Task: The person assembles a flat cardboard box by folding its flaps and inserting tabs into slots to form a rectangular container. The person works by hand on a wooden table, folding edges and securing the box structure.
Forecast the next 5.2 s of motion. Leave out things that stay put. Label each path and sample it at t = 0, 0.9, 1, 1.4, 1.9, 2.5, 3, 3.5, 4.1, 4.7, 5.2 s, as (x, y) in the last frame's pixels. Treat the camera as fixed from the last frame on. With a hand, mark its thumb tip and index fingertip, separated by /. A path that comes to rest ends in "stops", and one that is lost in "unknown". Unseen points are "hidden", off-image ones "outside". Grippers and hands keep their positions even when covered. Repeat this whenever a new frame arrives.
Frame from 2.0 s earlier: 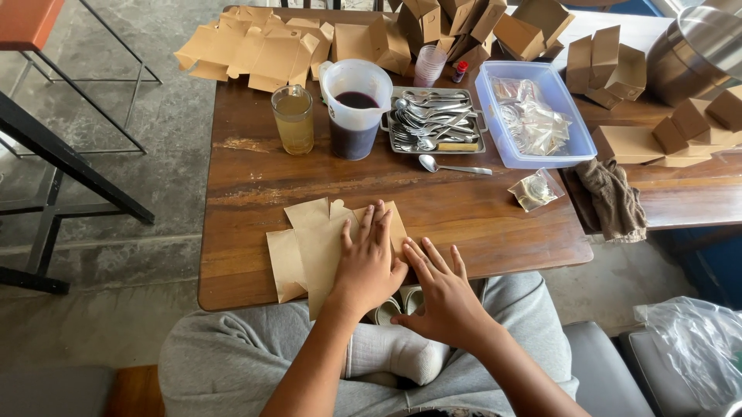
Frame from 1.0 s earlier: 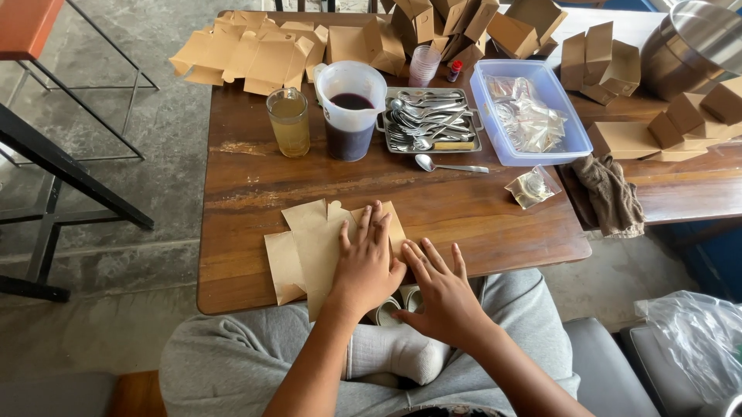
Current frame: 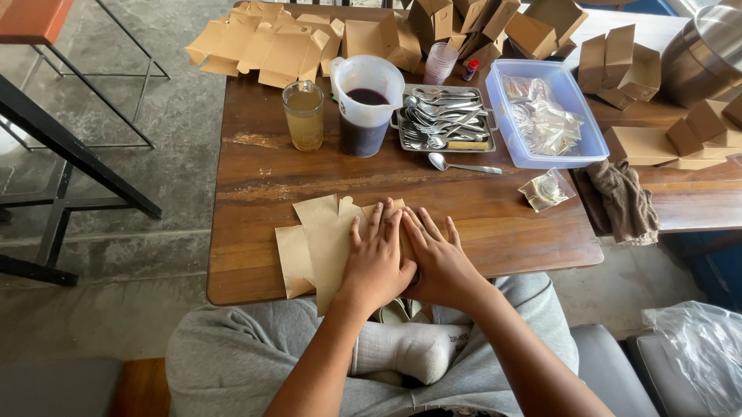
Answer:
right hand: (400, 298)/(403, 216) (410, 300)/(393, 210) (407, 303)/(395, 207) (406, 294)/(402, 211) (404, 305)/(409, 233) (409, 326)/(416, 252) (412, 339)/(420, 263) (414, 342)/(422, 269) (415, 330)/(425, 264) (419, 300)/(426, 260) (414, 281)/(418, 248)

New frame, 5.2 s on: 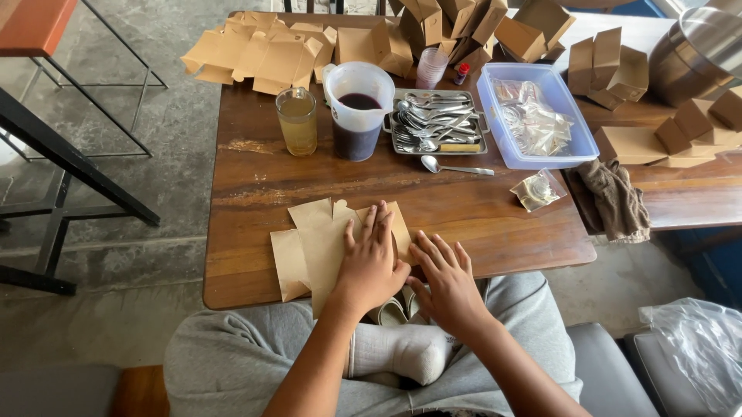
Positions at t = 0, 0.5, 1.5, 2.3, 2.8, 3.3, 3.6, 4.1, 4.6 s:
left hand: (397, 266)/(391, 215) (395, 263)/(391, 213) (392, 260)/(394, 220) (405, 255)/(395, 217) (405, 260)/(395, 220) (408, 261)/(394, 220) (407, 261)/(394, 221) (400, 252)/(391, 210) (324, 245)/(341, 230)
right hand: (407, 281)/(410, 248) (402, 255)/(402, 231) (404, 257)/(403, 229) (413, 288)/(412, 255) (409, 278)/(409, 250) (408, 256)/(404, 233) (405, 242)/(399, 221) (401, 239)/(397, 212) (399, 243)/(399, 209)

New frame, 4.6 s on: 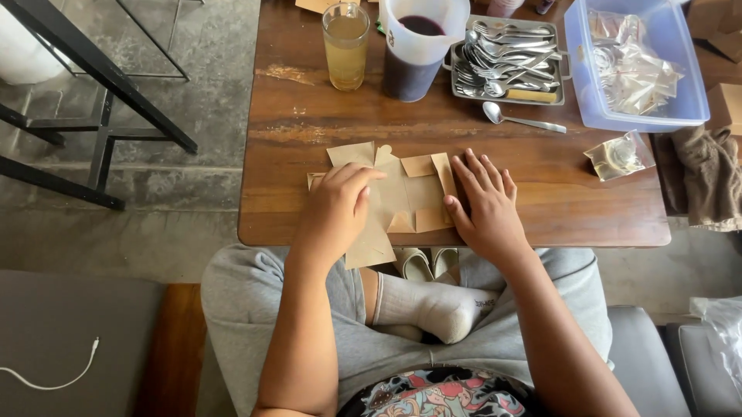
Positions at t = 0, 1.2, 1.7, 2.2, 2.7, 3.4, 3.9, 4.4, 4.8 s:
brown cardboard box blank: (383, 199) (397, 199) (397, 198) (397, 203) (396, 205) (390, 202) (393, 201) (405, 204) (383, 182)
left hand: (366, 192)/(385, 177) (380, 203)/(388, 185) (383, 205)/(389, 184) (382, 215)/(388, 187) (387, 235)/(390, 190) (354, 218)/(365, 188) (331, 239)/(322, 191) (324, 223)/(336, 198) (344, 247)/(336, 227)
right hand: (447, 199)/(452, 161) (492, 183)/(479, 205) (465, 215)/(482, 221) (450, 236)/(458, 201) (441, 251)/(443, 194) (437, 213)/(445, 162) (440, 203)/(452, 165) (493, 178)/(492, 163) (545, 181)/(536, 181)

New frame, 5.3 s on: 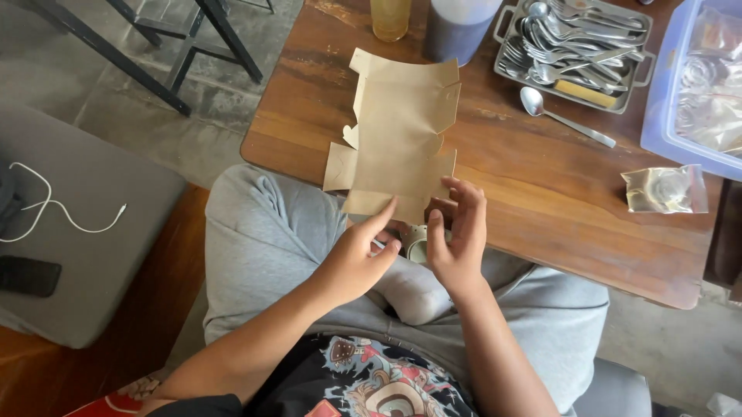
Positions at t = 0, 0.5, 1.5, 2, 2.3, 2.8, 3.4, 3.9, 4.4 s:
brown cardboard box blank: (397, 137) (400, 133) (441, 132) (447, 138) (449, 138) (441, 135) (444, 136) stops
left hand: (396, 248)/(397, 196) (411, 182)/(399, 172) (448, 183)/(445, 187) (449, 194)/(444, 197) (452, 193)/(449, 194) (447, 193)/(445, 190) (448, 191)/(447, 188) (453, 196)/(453, 196) (452, 204)/(456, 185)
right hand: (439, 213)/(451, 183) (414, 221)/(429, 188) (461, 220)/(462, 207) (457, 201)/(463, 215) (453, 200)/(464, 216) (458, 205)/(461, 202) (457, 206)/(461, 208) stops

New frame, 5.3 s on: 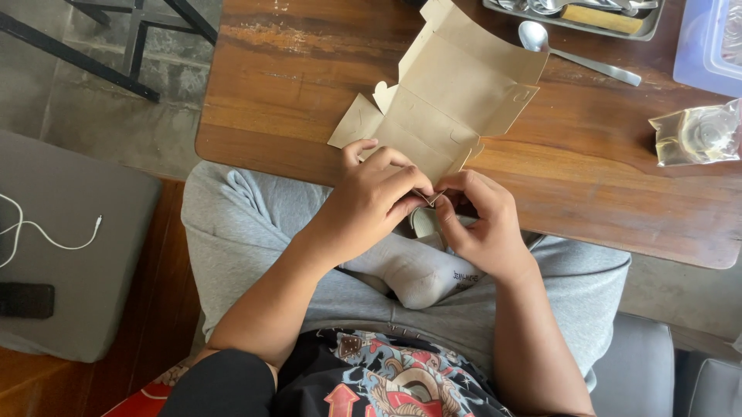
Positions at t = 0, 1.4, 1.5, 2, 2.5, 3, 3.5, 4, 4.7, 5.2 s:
brown cardboard box blank: (438, 111) (482, 143) (489, 148) (495, 165) (455, 176) (423, 146) (395, 125) (422, 126) (398, 106) (400, 99)
left hand: (423, 199)/(428, 191) (388, 202)/(379, 175) (391, 202)/(396, 156) (391, 195)/(397, 203) (357, 155)/(371, 168) (426, 202)/(436, 166) (392, 207)/(424, 181) (344, 164)/(370, 136) (415, 168)/(419, 165) (439, 142)/(440, 139)
right hand: (438, 194)/(434, 191) (419, 204)/(420, 202) (422, 202)/(418, 205) (467, 211)/(478, 179) (520, 179)/(550, 137) (464, 198)/(478, 192) (507, 181)/(505, 168) (519, 164)/(525, 145) (473, 178)/(477, 170) (478, 174)/(483, 170)

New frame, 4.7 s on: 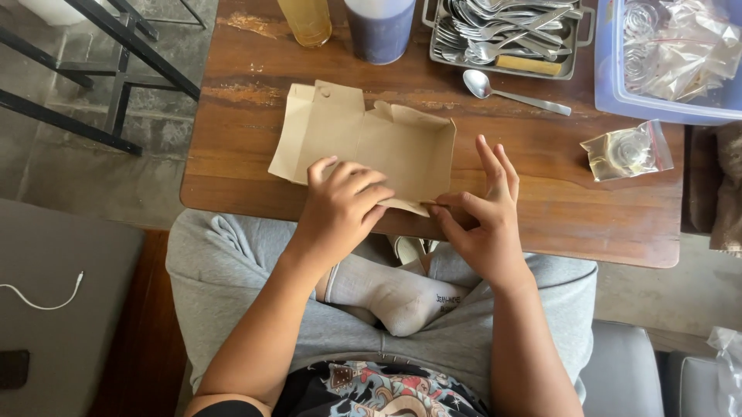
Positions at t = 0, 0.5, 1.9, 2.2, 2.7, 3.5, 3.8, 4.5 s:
brown cardboard box blank: (365, 148) (366, 142) (390, 145) (391, 147) (387, 148) (386, 146) (381, 146) (376, 149)
left hand: (386, 201)/(389, 198) (404, 177)/(405, 174) (435, 182)/(440, 174) (433, 181)/(438, 175) (431, 179)/(439, 177) (437, 186)/(447, 187) (438, 202)/(442, 192) (433, 191)/(433, 199)
right hand: (438, 206)/(440, 199) (442, 202)/(445, 198) (439, 197)/(451, 203) (441, 195)/(451, 201) (452, 195)/(456, 201) (457, 195)/(460, 197) (456, 204)/(464, 197) (456, 201)/(447, 198)

